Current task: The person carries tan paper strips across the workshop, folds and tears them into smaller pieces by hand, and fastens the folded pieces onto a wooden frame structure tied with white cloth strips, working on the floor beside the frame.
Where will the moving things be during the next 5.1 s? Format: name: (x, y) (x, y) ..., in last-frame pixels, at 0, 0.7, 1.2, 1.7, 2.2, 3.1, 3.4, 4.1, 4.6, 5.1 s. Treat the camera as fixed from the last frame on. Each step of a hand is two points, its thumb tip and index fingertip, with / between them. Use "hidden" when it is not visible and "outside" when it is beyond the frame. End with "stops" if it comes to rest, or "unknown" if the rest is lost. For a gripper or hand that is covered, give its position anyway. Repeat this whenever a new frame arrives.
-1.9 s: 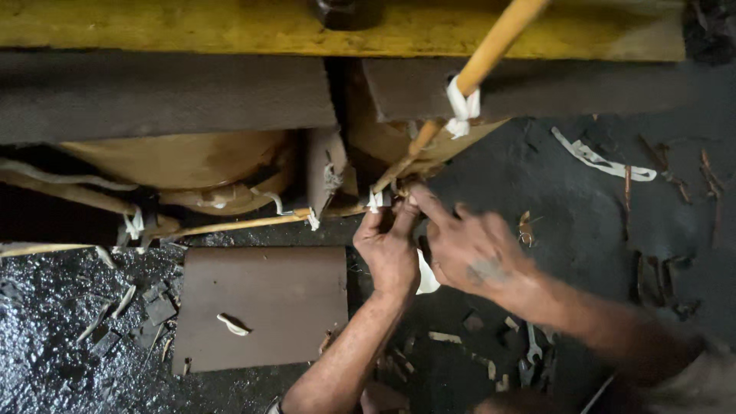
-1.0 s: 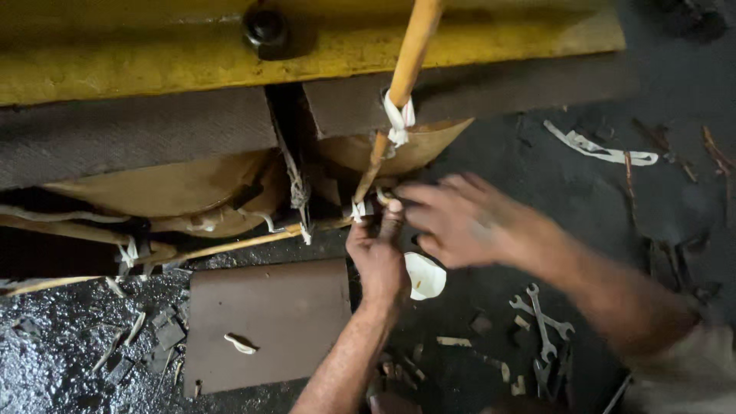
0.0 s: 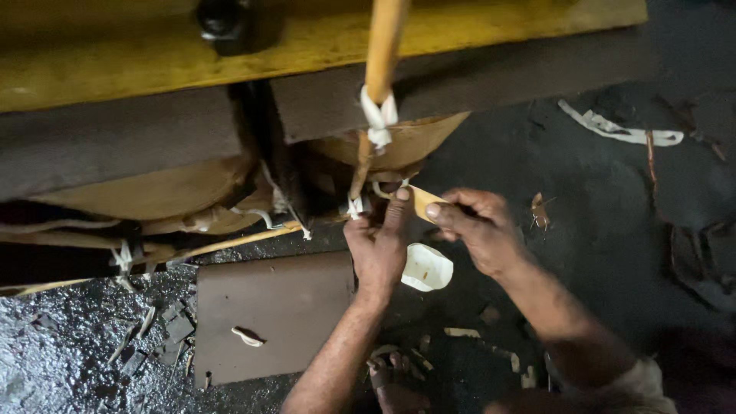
short tan paper strip: (424, 202) (403, 179) (398, 192) (399, 200) (403, 204) (405, 176) (417, 180) (401, 193) (405, 191) (401, 184)
left hand: (404, 194)/(403, 189) (417, 189)/(408, 184) (422, 206)/(416, 194) (417, 218)/(394, 203) (419, 211)/(415, 235) (417, 192)/(412, 184) (415, 186)/(415, 187) (404, 209)/(401, 196) (418, 215)/(390, 191) (402, 200)/(391, 190)
right hand: (433, 211)/(430, 211) (460, 248)/(432, 231) (446, 244)/(433, 220) (430, 230)/(453, 216) (428, 196)/(403, 187) (412, 178)/(418, 174) (443, 209)/(435, 176) (417, 202)/(417, 182) (418, 190)/(410, 167) (451, 220)/(447, 188)

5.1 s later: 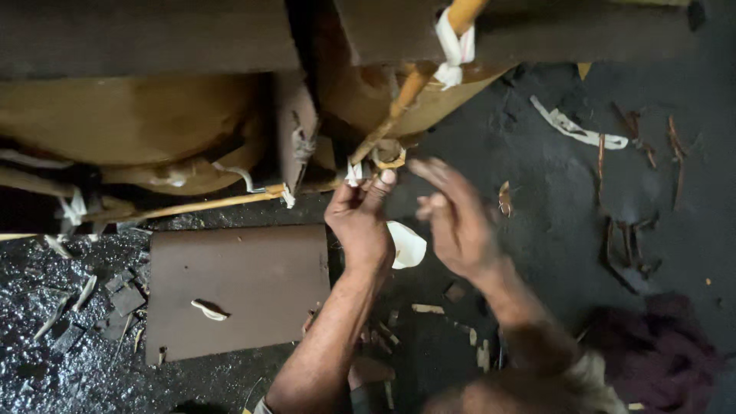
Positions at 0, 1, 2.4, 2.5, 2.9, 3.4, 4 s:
left hand: (389, 176)/(378, 165) (375, 174)/(380, 173) (327, 182)/(352, 171) (330, 183)/(356, 169) (333, 200)/(355, 180) (395, 173)/(396, 160) (380, 165)/(387, 168)
right hand: (438, 201)/(437, 167) (400, 263)/(407, 235) (411, 206)/(386, 178) (409, 216)/(388, 198) (394, 177)/(388, 162) (401, 165)/(402, 150) (397, 160)/(402, 157)

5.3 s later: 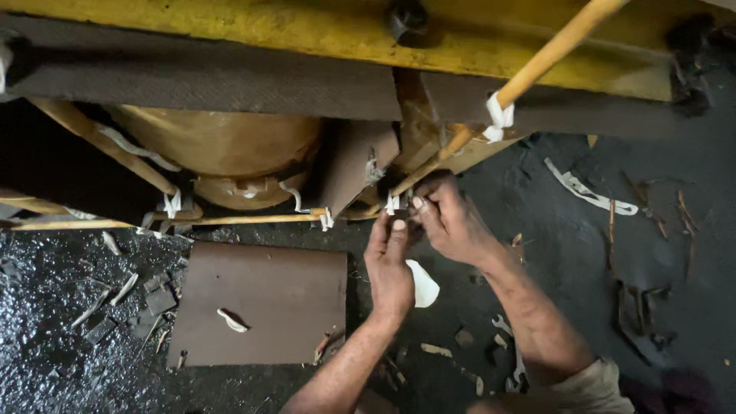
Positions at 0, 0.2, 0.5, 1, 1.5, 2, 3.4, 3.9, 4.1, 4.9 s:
short tan paper strip: (413, 202) (417, 198) (423, 193) (414, 200) (431, 199) stops
long folded tan paper strip: hidden hidden hidden hidden hidden outside (307, 363) (306, 303) (316, 295) (376, 290)
left hand: (399, 222)/(406, 207) (397, 209)/(411, 212) (410, 198)/(418, 202) (389, 214)/(397, 229) (408, 205)/(406, 206) (248, 368)/(252, 353) (291, 390)/(300, 396) (284, 318)/(281, 322) (289, 308)/(287, 308) (319, 272)/(303, 236)
right hand: (420, 201)/(424, 189) (436, 218)/(432, 192) (461, 216)/(464, 201) (418, 208)/(422, 198) (409, 297)/(408, 287) outside/(305, 403) (362, 275)/(357, 275) (377, 248)/(378, 247) (392, 255)/(392, 258) (435, 271)/(435, 263)

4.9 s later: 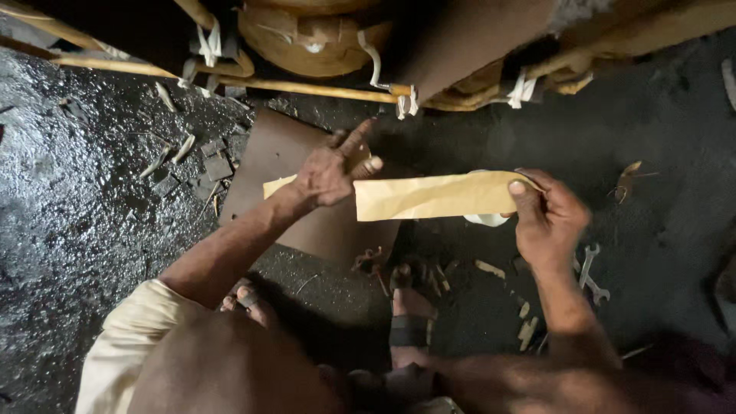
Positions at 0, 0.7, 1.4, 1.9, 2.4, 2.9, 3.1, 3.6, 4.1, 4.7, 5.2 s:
long folded tan paper strip: (443, 195) (392, 208) (366, 231) (297, 225) (325, 292) (404, 231) (403, 231) (425, 235) (431, 207) (593, 181) (545, 195)
flat rectangular tan paper piece: (283, 186) (313, 157) stops
left hand: (378, 163)/(365, 118) (322, 196)/(319, 195) (262, 233)/(271, 229) (225, 220)/(200, 202) (178, 347)/(187, 332) (372, 223)/(382, 192) (395, 223)/(404, 210) (315, 189)/(319, 191) (399, 206)/(395, 210) (532, 208)/(537, 191) (500, 188)/(515, 175)
right hand: (519, 186)/(521, 176) (477, 202)/(468, 190) (479, 232)/(469, 222) (399, 210)/(413, 194) (390, 313)/(394, 290) (431, 215)/(439, 184) (428, 215)/(440, 184) (495, 224)/(507, 190) (526, 212)/(533, 188) (462, 224)/(471, 213) (543, 220)/(576, 208)

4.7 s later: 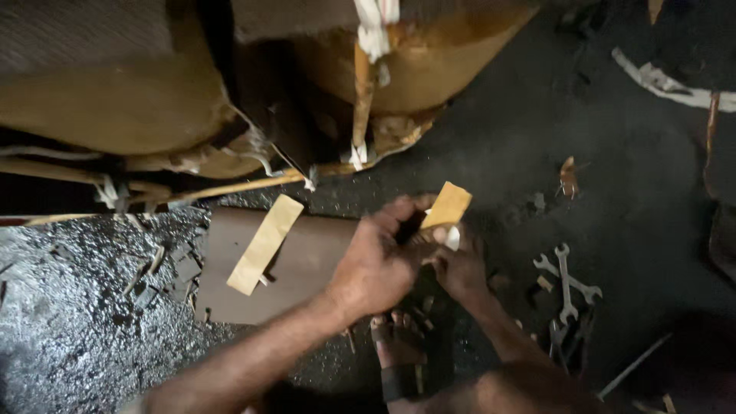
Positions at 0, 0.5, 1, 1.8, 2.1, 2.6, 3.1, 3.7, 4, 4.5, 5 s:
long folded tan paper strip: (445, 209) (403, 230) (415, 240) (423, 220) (446, 160) (437, 93) (459, 102) (485, 80) (513, 80) (517, 75) (370, 120)
left hand: (437, 238)/(441, 221) (403, 229)/(416, 213) (413, 249)/(430, 226) (420, 228)/(422, 190) (441, 174)/(434, 146) (425, 122)/(391, 80) (399, 91)/(407, 75) (406, 110)/(387, 78) (408, 76)/(403, 57) (445, 47)/(426, 39) (417, 93)/(403, 61)
right hand: (435, 258)/(439, 246) (463, 244)/(472, 228) (472, 197)/(464, 170) (481, 205)/(502, 138) (457, 169)/(448, 158) (467, 103)/(447, 73) (431, 110)/(443, 79) (457, 85)/(451, 52) (500, 113)/(506, 85) (512, 96)/(516, 71) (329, 222)/(332, 201)

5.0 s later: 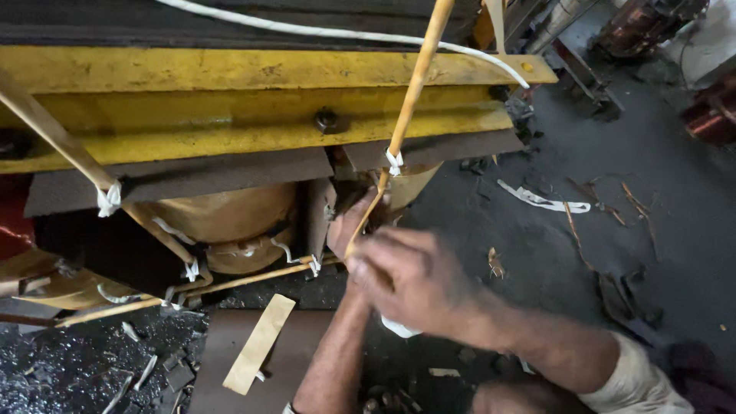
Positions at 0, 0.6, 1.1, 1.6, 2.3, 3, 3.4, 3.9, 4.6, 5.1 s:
long folded tan paper strip: (365, 221) (358, 281) (299, 213) (327, 213) (330, 228) (339, 201) (421, 200) (361, 237) (333, 200) (345, 196)
left hand: (383, 209)/(374, 194) (367, 207)/(368, 194) (364, 202)/(368, 197) (365, 193)/(366, 187) (393, 212)/(356, 179) (389, 200)/(346, 155) (401, 203)/(357, 143) (387, 207)/(378, 196) (369, 179)/(369, 178) (366, 209)/(380, 212)
right hand: (355, 265)/(355, 255) (388, 203)/(393, 191) (388, 214)/(405, 177) (379, 194)/(400, 180) (388, 222)/(410, 185) (401, 195)/(393, 190) (430, 228)/(430, 157) (365, 287)/(365, 229) (388, 192)/(424, 180) (374, 176)/(412, 177)

